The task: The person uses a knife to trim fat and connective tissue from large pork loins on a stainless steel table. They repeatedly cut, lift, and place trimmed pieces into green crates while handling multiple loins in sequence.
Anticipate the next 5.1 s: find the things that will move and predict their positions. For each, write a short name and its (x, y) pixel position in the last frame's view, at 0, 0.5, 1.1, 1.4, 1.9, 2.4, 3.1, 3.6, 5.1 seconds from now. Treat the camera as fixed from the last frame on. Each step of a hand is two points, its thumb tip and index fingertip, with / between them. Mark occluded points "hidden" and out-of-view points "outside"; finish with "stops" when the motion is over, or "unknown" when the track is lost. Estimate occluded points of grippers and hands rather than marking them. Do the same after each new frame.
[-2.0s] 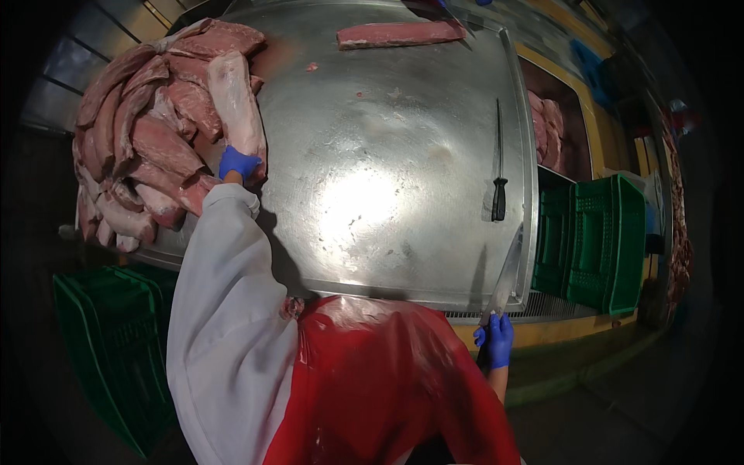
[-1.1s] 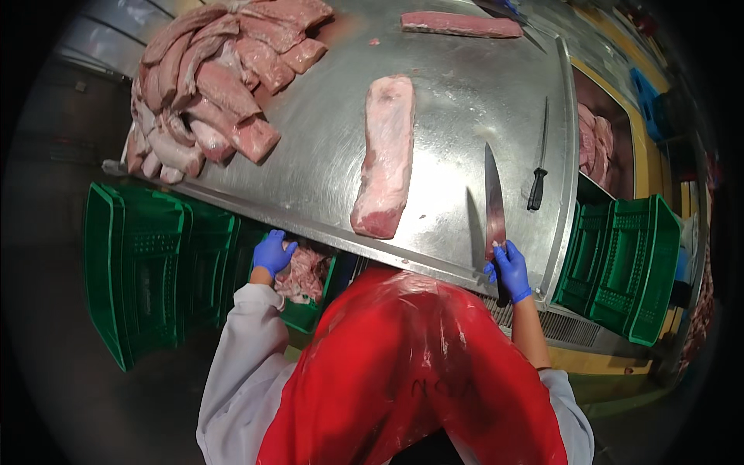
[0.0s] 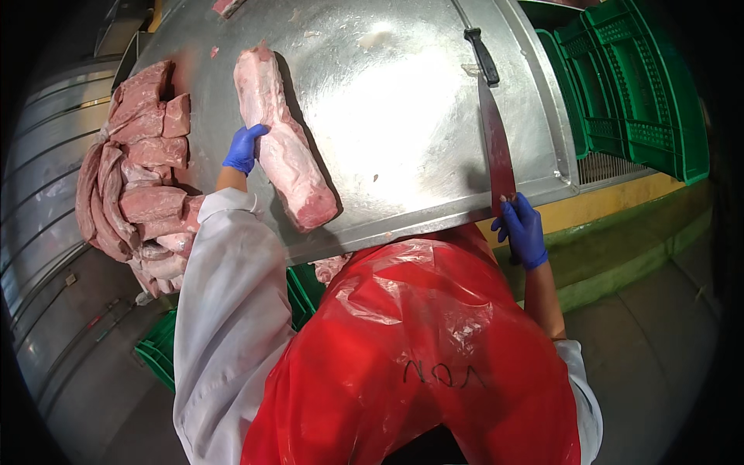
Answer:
large black-handled knife: (500, 169) (457, 148) (482, 153) (457, 137) (336, 58) (320, 53) (341, 108) (374, 165) (509, 143)
large pork loin: (279, 139) (287, 134) (252, 143) (268, 151) (312, 123) (317, 123) (312, 130) (320, 131) (313, 139)
left hand: (264, 128)/(270, 130) (252, 116)/(242, 117) (239, 120)/(245, 116) (260, 121)/(254, 106) (308, 92)/(261, 72) (313, 98)/(269, 72) (331, 143)/(296, 109) (336, 134)/(301, 104) (352, 140)/(333, 109)
right hand: (502, 203)/(503, 210) (463, 185)/(463, 185) (481, 193)/(480, 195) (460, 170)/(460, 170) (331, 62)/(336, 33) (314, 58)/(314, 33) (335, 108)/(328, 79) (378, 171)/(370, 138) (522, 171)/(518, 120)

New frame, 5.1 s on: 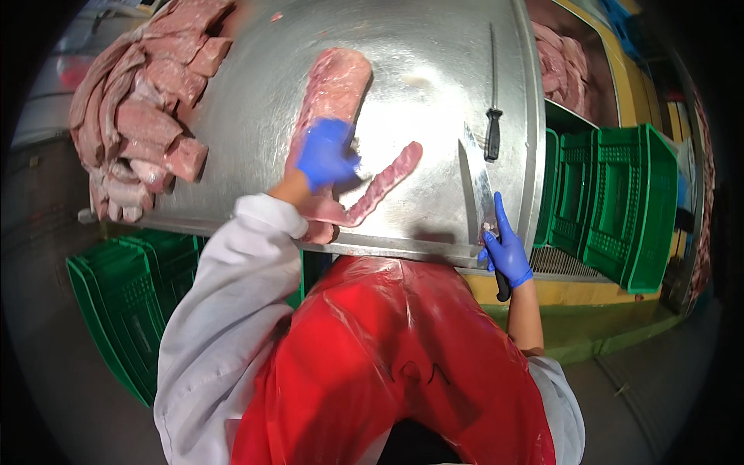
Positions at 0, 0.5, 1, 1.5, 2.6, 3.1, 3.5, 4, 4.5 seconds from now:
large black-handled knife: (485, 209) (433, 164) (329, 205) (325, 214) (326, 236) (386, 252) (307, 226) (293, 253) (408, 222)
large pork loin: (323, 137) (315, 148) (316, 146) (297, 160) (302, 159) (305, 154) (308, 150) (296, 164) (310, 146)
long meaty pork strip: (379, 188) (357, 236) (212, 180) (177, 221) hidden hidden hidden hidden hidden
left hand: (356, 154)/(353, 121) (359, 240)/(357, 233) (208, 169)/(208, 150) (156, 192)/(162, 174) (237, 261)/(229, 252) (311, 217)/(299, 213) (302, 219)/(299, 223) (242, 248)/(241, 247) (332, 170)/(294, 134)
right hand: (486, 235)/(500, 194) (439, 187)/(443, 144) (337, 208)/(307, 187) (351, 215)/(314, 204) (347, 254)/(329, 221) (391, 279)/(396, 239) (322, 241)/(311, 210) (310, 275)/(299, 242) (406, 253)/(425, 213)

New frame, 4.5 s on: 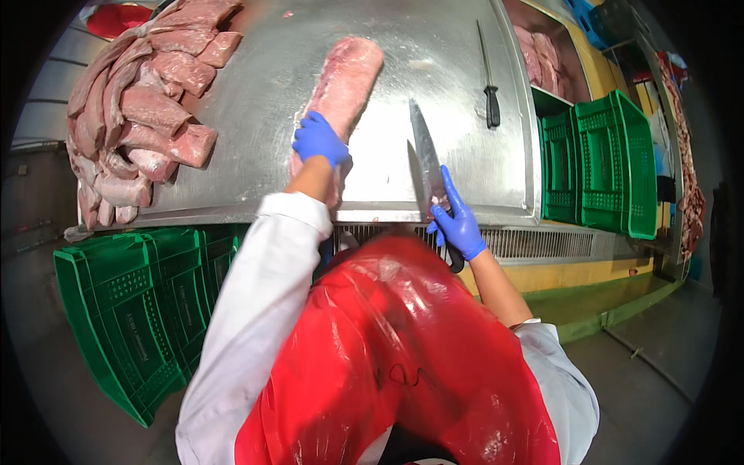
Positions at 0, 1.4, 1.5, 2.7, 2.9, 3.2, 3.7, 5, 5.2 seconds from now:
large black-handled knife: (431, 180) (440, 86) (441, 96) (463, 183) (514, 165) (501, 153) (425, 119) (399, 137) (394, 139)
large pork loin: (332, 116) (370, 108) (369, 107) (369, 117) (380, 113) (378, 112) (400, 108) (383, 105) (377, 106)
long strip of fat and tissue: hidden hidden hidden hidden hidden hidden (398, 94) (393, 74) (385, 69)
left hand: (347, 147)/(309, 114) (349, 130)/(355, 125) (349, 129)/(354, 124) (353, 146)/(342, 117) (394, 138)/(400, 104) (412, 126)/(411, 126) (400, 98)/(401, 93) (402, 63)/(400, 62) (398, 52)/(396, 52)
right hand: (434, 209)/(445, 171) (444, 111)/(450, 84) (443, 120)/(450, 94) (467, 198)/(471, 169) (507, 180)/(519, 154) (495, 171)/(509, 146) (432, 135)/(429, 105) (397, 144)/(395, 114) (398, 154)/(394, 121)

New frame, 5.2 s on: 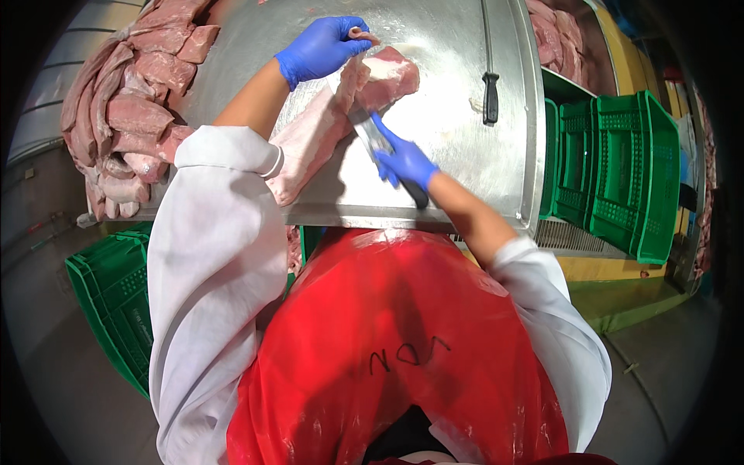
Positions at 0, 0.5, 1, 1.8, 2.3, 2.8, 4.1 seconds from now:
large black-handled knife: (374, 137) (358, 147) (330, 145) (328, 192) (282, 173) (250, 196) (322, 151)
large pork loin: (331, 120) (330, 122) (322, 122) (301, 136) (279, 151) (292, 146) (318, 123)
long strip of fat and tissue: (353, 66) (323, 70) (282, 91) (168, 182) (140, 226) (138, 202) hidden
left hand: (367, 44)/(367, 43) (339, 27)/(338, 31) (266, 24)/(268, 26) (99, 111)/(105, 100) (30, 181)/(39, 153) unknown
right hand: (378, 155)/(376, 117) (361, 157)/(357, 125) (350, 164)/(335, 135) (335, 196)/(316, 168) (292, 186)/(281, 156) (266, 207)/(252, 179) (353, 151)/(322, 141)

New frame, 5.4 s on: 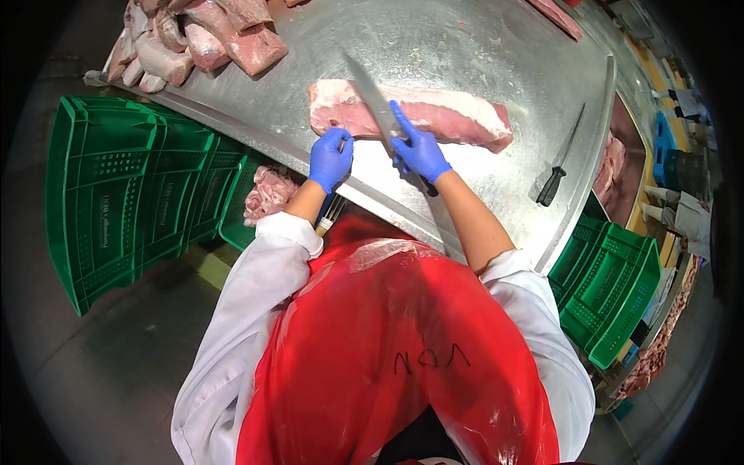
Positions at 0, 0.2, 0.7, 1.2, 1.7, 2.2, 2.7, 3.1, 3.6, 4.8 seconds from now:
large black-handled knife: (387, 126) (367, 137) (375, 158) (375, 184) (512, 157) (496, 157) (457, 193) (535, 196) (484, 155) (440, 148)
large pork loin: (409, 115) (409, 113) (407, 113) (411, 115) (411, 115) (416, 115) (424, 135) (448, 127) (450, 132) (424, 129)
small pink pork sliver: hidden hidden (332, 138) (267, 149) hidden hidden hidden hidden hidden hidden
long flat silverskin strip with meat: hidden hidden hidden hidden hidden hidden hidden hidden (480, 113) (445, 91)
left hand: (351, 139)/(348, 139) (352, 141)/(349, 144) (331, 144)/(330, 146) (252, 161)/(250, 162) (279, 158)/(280, 141) (389, 130)/(400, 96) (404, 146)/(401, 118) (500, 132)/(491, 115) (485, 106)/(475, 108) (473, 60)/(467, 62)
right hand: (394, 141)/(395, 105) (389, 164)/(381, 132) (389, 172)/(380, 142) (402, 200)/(386, 168) (500, 167)/(529, 152) (478, 163)/(499, 156) (453, 212)/(479, 189) (519, 203)/(544, 192) (481, 159)/(496, 132) (443, 140)/(457, 113)

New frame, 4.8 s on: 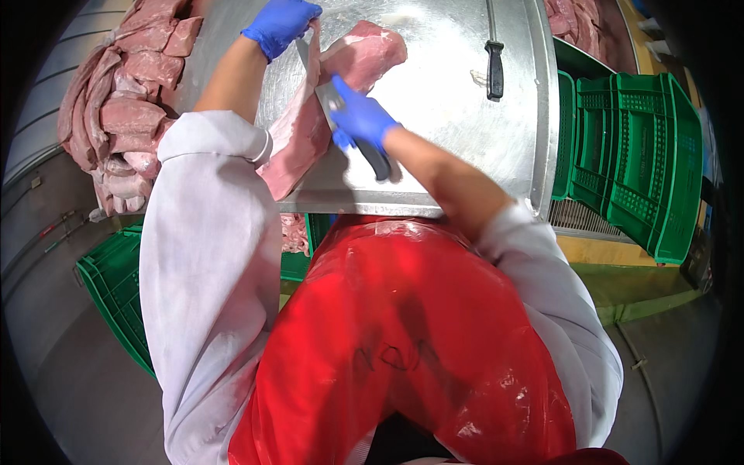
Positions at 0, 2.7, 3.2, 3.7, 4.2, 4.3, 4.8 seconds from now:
large black-handled knife: (339, 116) (242, 191) (441, 135) (452, 147) (456, 143) (450, 137) (457, 130)
large pork loin: (322, 107) (299, 103) stops
long flat silverskin strip with meat: (313, 60) (134, 215) (245, 25) (364, 113) (373, 126) (381, 134) (378, 123)
left hand: (309, 15)/(310, 21) (29, 202)/(35, 205) (60, 116)/(64, 119) (392, 119)/(379, 102) (396, 131)/(393, 125) (406, 136)/(402, 132) (367, 138)/(363, 138)
right hand: (333, 109)/(334, 72) (260, 198)/(236, 176) (440, 162)/(448, 131) (472, 171)/(465, 144) (479, 169)/(470, 141) (475, 163)/(465, 136) (477, 155)/(468, 129)

